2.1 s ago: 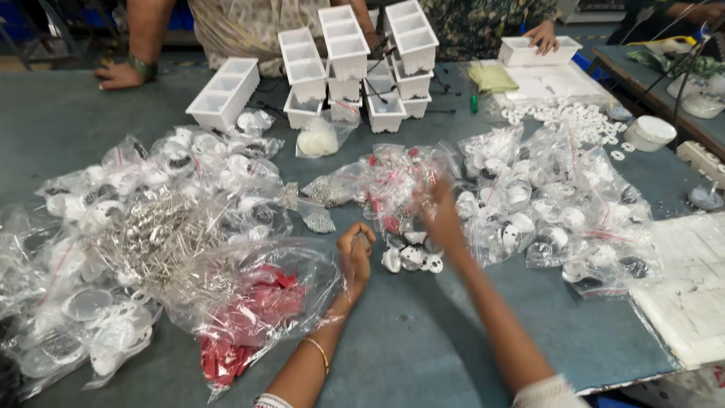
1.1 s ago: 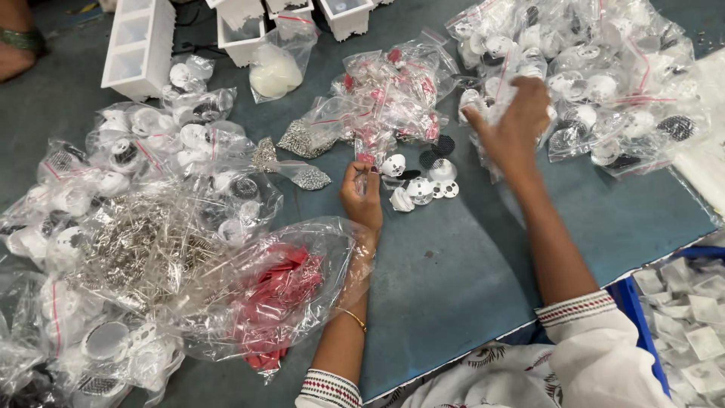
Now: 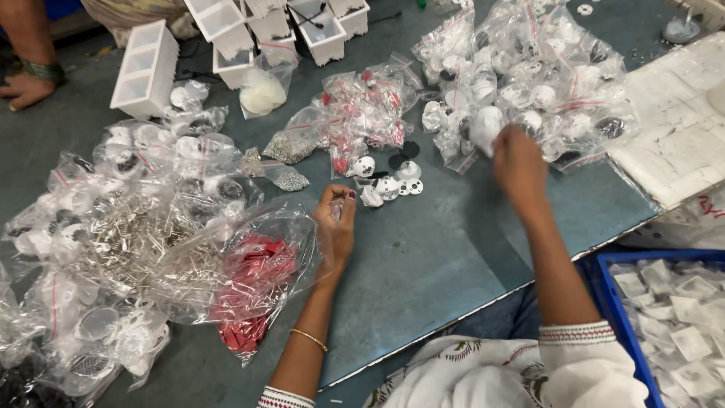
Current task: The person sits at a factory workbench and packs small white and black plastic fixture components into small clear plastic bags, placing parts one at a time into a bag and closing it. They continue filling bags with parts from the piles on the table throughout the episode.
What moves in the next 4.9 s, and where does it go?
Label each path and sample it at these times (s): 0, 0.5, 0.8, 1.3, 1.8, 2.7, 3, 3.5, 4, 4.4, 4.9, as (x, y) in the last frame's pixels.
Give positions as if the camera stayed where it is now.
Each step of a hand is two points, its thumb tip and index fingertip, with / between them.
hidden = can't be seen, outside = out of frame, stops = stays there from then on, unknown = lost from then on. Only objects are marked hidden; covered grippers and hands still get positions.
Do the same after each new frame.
small clear zip bag of white discs: (489, 129) (363, 225) (338, 223) (321, 208) (324, 190) (342, 198) (342, 200) (348, 202) stops
bunch of crumpled empty clear bags: (336, 210) (297, 208) (301, 209) (272, 207) hidden hidden hidden hidden hidden hidden hidden
left hand: (350, 197)/(350, 199) (311, 188)/(322, 182) (331, 197)/(324, 185) (289, 190)/(291, 188) (324, 197)/(328, 193) (347, 200)/(348, 212) (341, 201)/(343, 213) (343, 199)/(348, 210) (345, 200)/(354, 206) (342, 199)/(352, 206) (340, 200)/(347, 210)
right hand: (498, 140)/(501, 143) (385, 187)/(377, 185) (336, 192)/(333, 185) (358, 171)/(362, 158) (338, 192)/(337, 190) (344, 190)/(344, 199) (347, 190)/(346, 201) (353, 189)/(351, 201) (355, 196)/(352, 205) (355, 190)/(350, 201) (349, 198)/(344, 210)

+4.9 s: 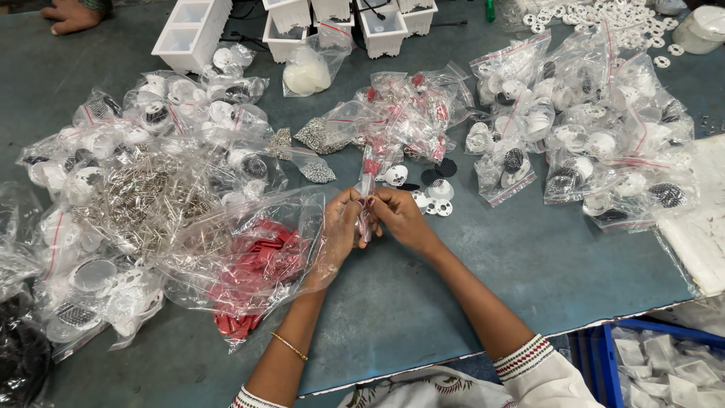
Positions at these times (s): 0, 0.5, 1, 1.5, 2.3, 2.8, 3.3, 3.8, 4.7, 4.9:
small clear zip bag of white discs: (367, 206) (362, 199) (369, 197) (371, 193) (369, 176) (361, 172) (358, 181) (362, 189) (363, 195) (365, 194)
left hand: (362, 201)/(367, 212) (347, 196)/(347, 205) (361, 200)/(358, 209) (364, 202)/(361, 203) (333, 178)/(367, 183) (336, 179)/(344, 175) (343, 190)/(340, 178) (345, 190)/(342, 189) (352, 191)/(349, 179) (353, 190)/(347, 180)
right hand: (371, 200)/(363, 210) (381, 195)/(394, 204) (380, 211)/(371, 203) (375, 208)/(370, 180) (401, 168)/(391, 154) (422, 160)/(406, 159) (379, 186)/(382, 176) (377, 189)/(386, 167) (368, 197)/(371, 189) (372, 191)/(376, 183)

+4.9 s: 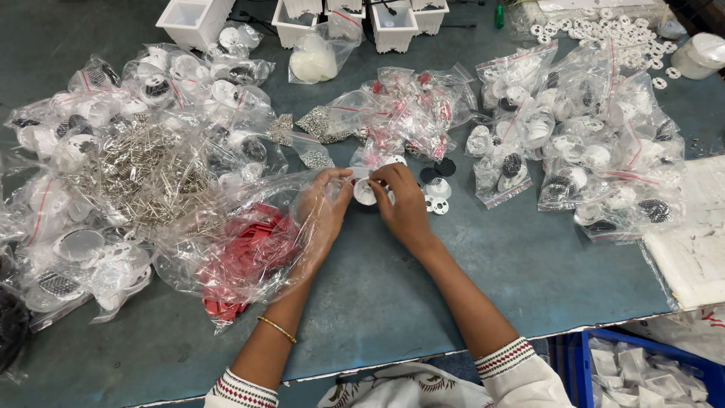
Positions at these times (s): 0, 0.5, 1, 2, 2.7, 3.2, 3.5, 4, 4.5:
left hand: (350, 181)/(346, 171) (341, 176)/(340, 175) (345, 175)/(345, 177) (348, 177)/(342, 163) (354, 180)/(348, 178) (364, 188)/(357, 165) (378, 208)/(352, 154) (374, 208)/(356, 170) (367, 206)/(357, 176)
right hand: (370, 183)/(374, 176) (367, 189)/(374, 178) (360, 202)/(368, 181) (374, 185)/(376, 178) (375, 184)/(376, 170) (374, 184)/(372, 176) (386, 175)/(386, 168) (392, 176)/(392, 168) (383, 186)/(385, 176)

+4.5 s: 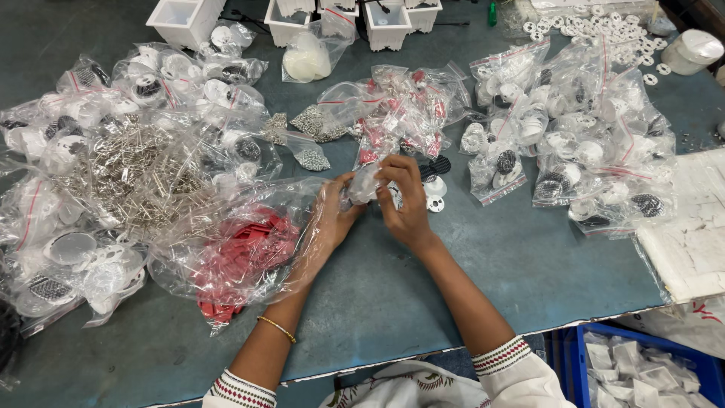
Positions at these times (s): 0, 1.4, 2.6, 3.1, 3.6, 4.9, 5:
small clear zip bag of white discs: (365, 184) (431, 158) (418, 174) (381, 181) (355, 197) hidden hidden
left hand: (363, 205)/(353, 175) (366, 204)/(353, 173) (391, 207)/(372, 162) (372, 194)/(370, 186) (338, 178)/(353, 165) (343, 188)/(348, 196) (353, 184)/(360, 190)
right hand: (379, 185)/(380, 175) (473, 147)/(480, 151) (457, 143)/(457, 146) (396, 174)/(402, 164) (365, 205)/(359, 189) (385, 190)/(378, 180) (386, 181)/(381, 174)

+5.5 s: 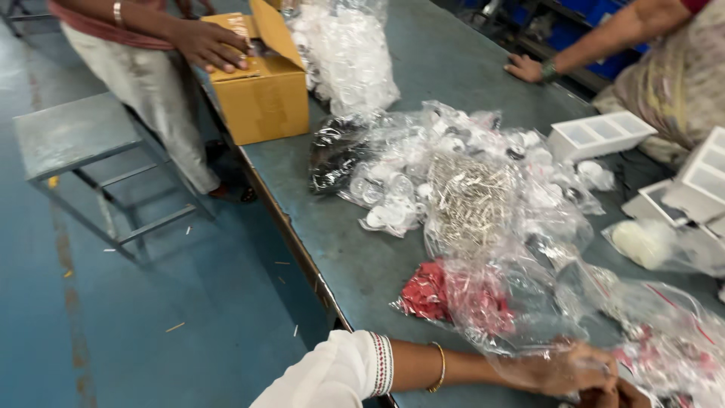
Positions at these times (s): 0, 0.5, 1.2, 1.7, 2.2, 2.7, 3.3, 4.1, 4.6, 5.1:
bunch of crumpled empty clear bags: hidden (601, 372) (599, 368) (593, 362) (593, 361) (592, 360) (591, 359) (593, 360) (593, 362) (587, 365)
right hand: (608, 360)/(606, 356) (604, 342)/(601, 341) (597, 335)/(593, 337) (597, 337)/(592, 339) (597, 336)/(592, 340) (603, 336)/(597, 342) (604, 338)/(598, 344) (606, 340)/(599, 348) (607, 340)/(600, 349) (606, 383)/(604, 386)

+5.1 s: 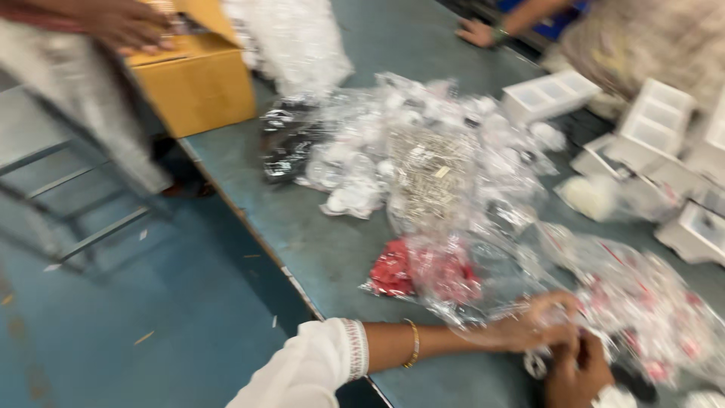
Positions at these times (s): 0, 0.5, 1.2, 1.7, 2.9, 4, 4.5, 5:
bunch of crumpled empty clear bags: (552, 318) (546, 321) hidden hidden (516, 392) (536, 385) (538, 360) (517, 378)
left hand: (575, 333)/(566, 327) (568, 334)/(558, 325) (561, 323)/(553, 318) (552, 334)/(536, 341) (552, 404)/(568, 402) outside (565, 386)/(570, 393) outside/(520, 407)
right hand: (570, 332)/(569, 334) (566, 335)/(566, 334) (554, 332)/(557, 332) outside (652, 363)/(683, 335) outside outside outside

